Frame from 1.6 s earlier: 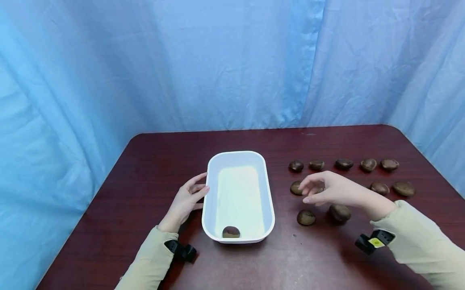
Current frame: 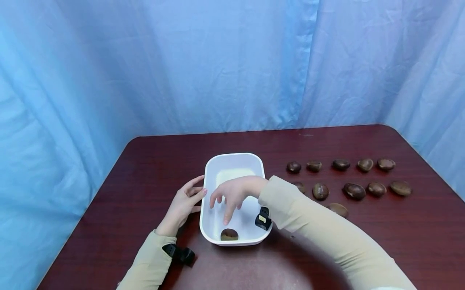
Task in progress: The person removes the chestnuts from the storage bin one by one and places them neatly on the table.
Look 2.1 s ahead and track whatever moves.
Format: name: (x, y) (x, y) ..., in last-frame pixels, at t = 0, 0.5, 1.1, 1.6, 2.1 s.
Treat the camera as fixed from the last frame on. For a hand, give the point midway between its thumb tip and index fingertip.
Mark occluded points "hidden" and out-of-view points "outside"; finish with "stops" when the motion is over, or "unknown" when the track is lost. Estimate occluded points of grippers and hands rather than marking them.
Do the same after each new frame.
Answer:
two-tone brown chestnut: (229, 235) (229, 236) (225, 224) (221, 209) (218, 196)

